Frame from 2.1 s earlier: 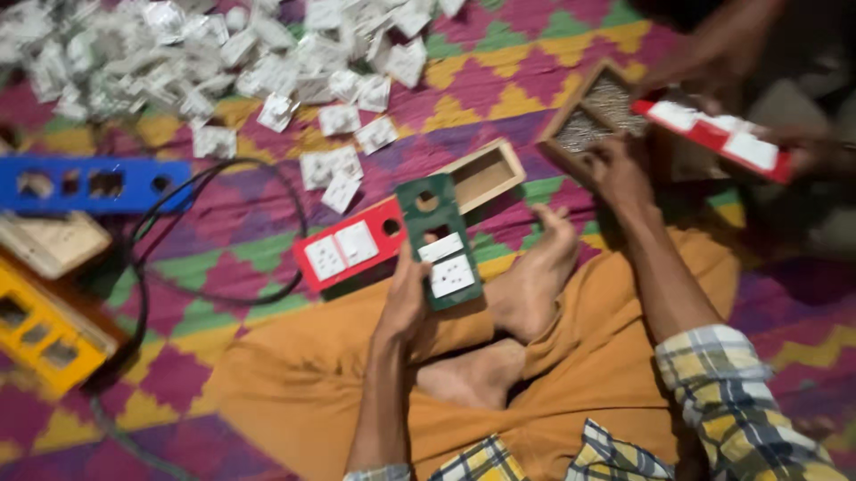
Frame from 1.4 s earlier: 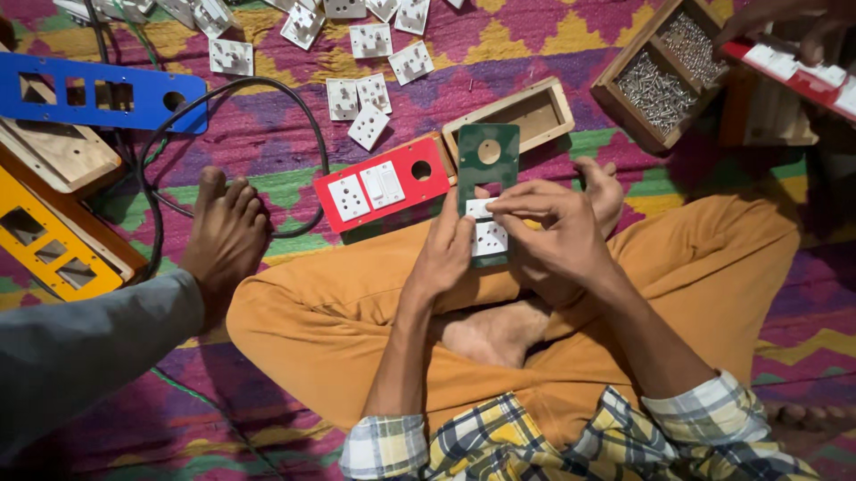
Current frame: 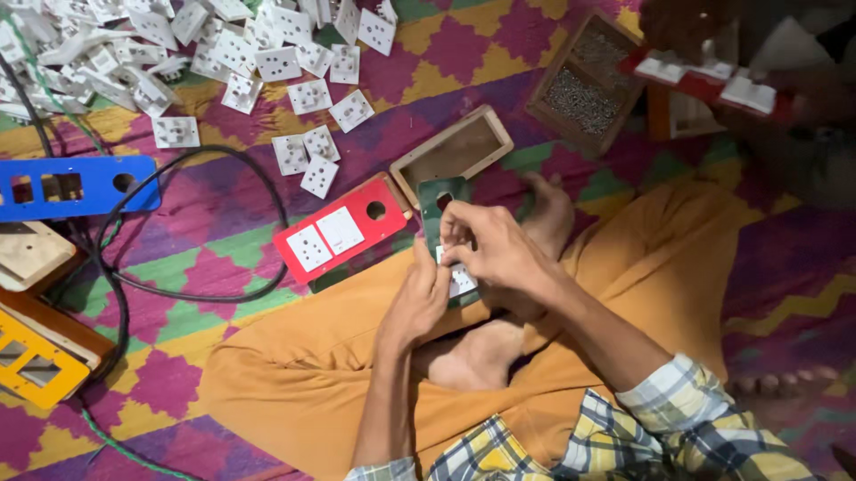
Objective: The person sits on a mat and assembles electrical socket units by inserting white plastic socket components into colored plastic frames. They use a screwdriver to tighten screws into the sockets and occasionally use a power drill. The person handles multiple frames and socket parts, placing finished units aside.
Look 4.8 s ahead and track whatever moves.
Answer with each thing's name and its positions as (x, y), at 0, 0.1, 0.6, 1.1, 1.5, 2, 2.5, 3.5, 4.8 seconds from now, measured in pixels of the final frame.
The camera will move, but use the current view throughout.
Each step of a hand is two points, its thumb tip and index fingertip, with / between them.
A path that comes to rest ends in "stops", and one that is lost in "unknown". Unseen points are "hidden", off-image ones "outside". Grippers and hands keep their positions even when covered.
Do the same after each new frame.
green faceplate with white socket: (447, 234) (449, 239) (456, 241) (431, 232) (423, 228) (420, 226) (408, 262) (415, 262) (419, 257)
left hand: (444, 266)/(435, 245) (444, 265)/(435, 241) (450, 266)/(442, 238) (419, 248)/(427, 236) (402, 239)/(401, 216) (401, 240)/(401, 211) (403, 261)/(424, 238) (410, 253)/(435, 237) (413, 260)/(435, 237)
right hand: (448, 252)/(453, 235) (450, 249)/(454, 232) (446, 254)/(457, 231) (582, 112)/(582, 90) (603, 58)/(607, 42) (591, 69)/(602, 59) (442, 262)/(434, 258) (442, 266)/(436, 265) (440, 261)/(439, 256)

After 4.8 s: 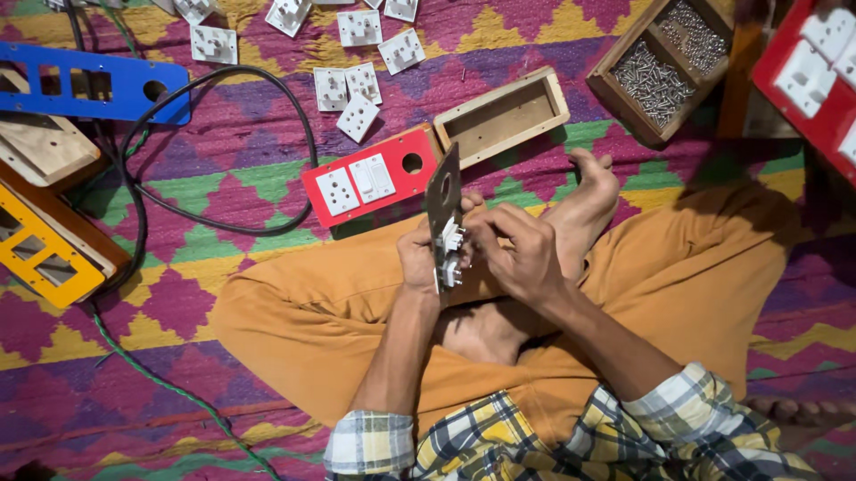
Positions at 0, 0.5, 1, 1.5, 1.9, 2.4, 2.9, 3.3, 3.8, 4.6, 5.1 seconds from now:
green faceplate with white socket: (445, 220) (419, 222) (420, 224) (421, 208) (405, 191) (411, 149) (421, 124) (493, 180) (509, 193) (516, 189) (515, 197)
white switch module: hidden hidden hidden hidden hidden hidden hidden (473, 170) (509, 186) (507, 190) (509, 200)
left hand: (439, 223)/(465, 203) (416, 216)/(450, 195) (408, 213)/(445, 189) (407, 193)/(441, 174) (392, 175)/(426, 159) (397, 144)/(407, 135) (423, 142)/(417, 123) (479, 187)/(484, 161) (488, 192)/(504, 179) (497, 199)/(513, 185) (495, 209)/(507, 190)
right hand: (470, 228)/(471, 222) (473, 231)/(461, 216) (472, 230)/(460, 215) (448, 209)/(437, 196) (442, 170)/(435, 162) outside outside (489, 183)/(475, 157) (655, 79)/(658, 68) (513, 197)/(513, 187) (505, 203)/(517, 196)

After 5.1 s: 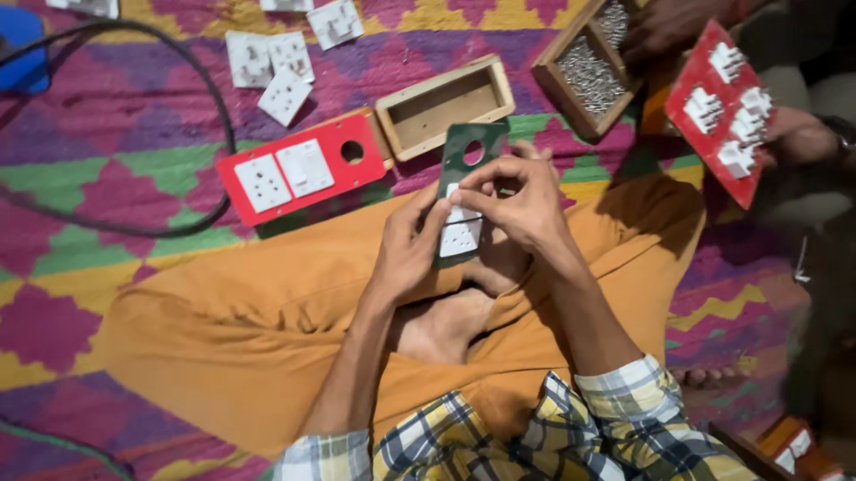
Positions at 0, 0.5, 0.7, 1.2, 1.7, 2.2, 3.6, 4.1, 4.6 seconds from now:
green faceplate with white socket: (467, 191) (446, 196) (424, 190) (413, 199) (408, 228) (408, 227) (389, 206) (400, 166) (415, 167)
white switch module: (460, 194) (445, 191) (423, 184) (409, 185) (412, 220) (411, 225) (393, 202) (398, 165) (418, 168)
left hand: (447, 204)/(458, 183) (424, 190)/(435, 175) (402, 183)/(414, 160) (392, 178)/(414, 156) (398, 202)/(431, 181) (401, 201)/(428, 182) (366, 186)/(399, 164) (400, 173)/(389, 150) (424, 179)/(417, 167)
right hand: (456, 198)/(468, 190) (601, 23)/(597, 6) (595, 12)/outside outside (437, 214)/(438, 197) (434, 214)/(434, 199) (448, 197)/(451, 189) (591, 84)/(599, 74) (479, 160)/(479, 148)

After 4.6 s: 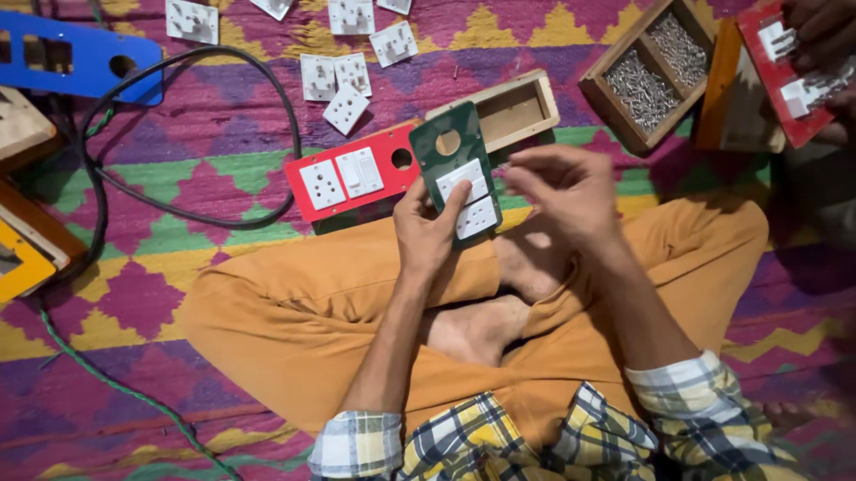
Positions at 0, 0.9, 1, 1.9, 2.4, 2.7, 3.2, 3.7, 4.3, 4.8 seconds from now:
green faceplate with white socket: (456, 174) (464, 207) (458, 212) (449, 217) (470, 219) (468, 220) (458, 222) (463, 215) (461, 216) (465, 178)
white switch module: (459, 175) (462, 201) (454, 203) (452, 208) (473, 213) (470, 217) (461, 221) (467, 211) (464, 213) (463, 171)
left hand: (464, 186)/(458, 175) (473, 206)/(461, 172) (464, 205)/(456, 168) (445, 195)/(475, 191) (461, 208)/(492, 209) (461, 207)/(480, 219) (450, 196)/(476, 213) (455, 202)/(480, 218) (454, 202)/(481, 204) (475, 202)/(456, 161)
right hand: (519, 169)/(519, 158) (665, 55)/(657, 29) (665, 51)/(657, 36) (653, 51)/(660, 49) (495, 212)/(509, 187) (491, 220)/(500, 187) (483, 221)/(489, 194) (502, 220)/(501, 202) (498, 222)/(497, 195) (642, 114)/(650, 105)

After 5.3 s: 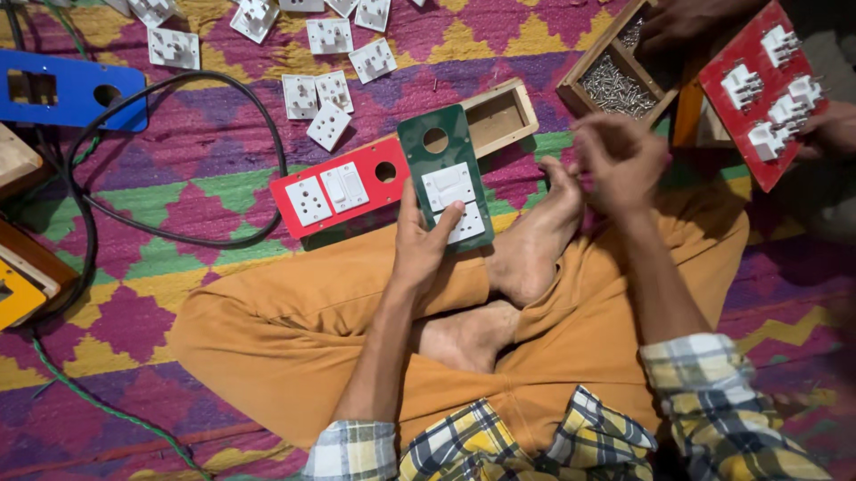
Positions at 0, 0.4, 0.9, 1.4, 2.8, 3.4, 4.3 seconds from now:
green faceplate with white socket: (445, 179) (445, 180) (439, 186) (438, 190) (429, 195) (458, 215) (452, 211)
white switch module: (447, 178) (448, 180) (440, 184) (440, 190) (426, 184) (462, 202) hidden
left hand: (462, 203)/(441, 174) (462, 205)/(441, 178) (457, 208)/(435, 178) (452, 215)/(430, 184) (424, 198)/(434, 190) (447, 204)/(475, 207) (436, 213)/(459, 225)
right hand: (579, 135)/(587, 124) (474, 200)/(479, 194) (466, 208)/(475, 202) (465, 218)/(472, 209) (588, 101)/(591, 86) (478, 231)/(470, 219) (480, 246)/(474, 232)

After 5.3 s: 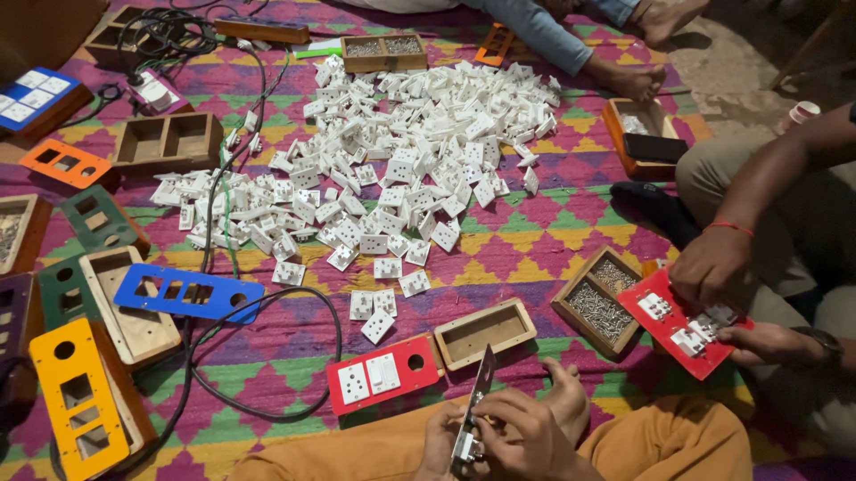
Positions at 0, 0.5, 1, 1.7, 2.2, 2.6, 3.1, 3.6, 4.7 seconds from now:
green faceplate with white socket: (473, 406) (475, 409) (474, 413) (476, 405) (476, 419) (468, 389) (428, 358) (423, 356) (434, 349)
white switch module: hidden (476, 406) (475, 395) (477, 396) (478, 402) (465, 377) (426, 353) (425, 357) (435, 351)
left hand: (460, 405)/(483, 420) (463, 409)/(486, 414) (463, 399)/(482, 403) (466, 402)/(486, 401) (464, 406)/(485, 412) (468, 404)/(473, 380) (458, 385)/(423, 355) (453, 383)/(418, 363) (460, 379)/(411, 357)
right hand: (482, 424)/(478, 409) (490, 425)/(482, 412) (482, 421)/(475, 416) (492, 415)/(483, 406) (491, 414)/(482, 407) (597, 318)/(601, 304) (602, 302)/(605, 297) (604, 314)/(608, 309) (540, 344)/(542, 331)

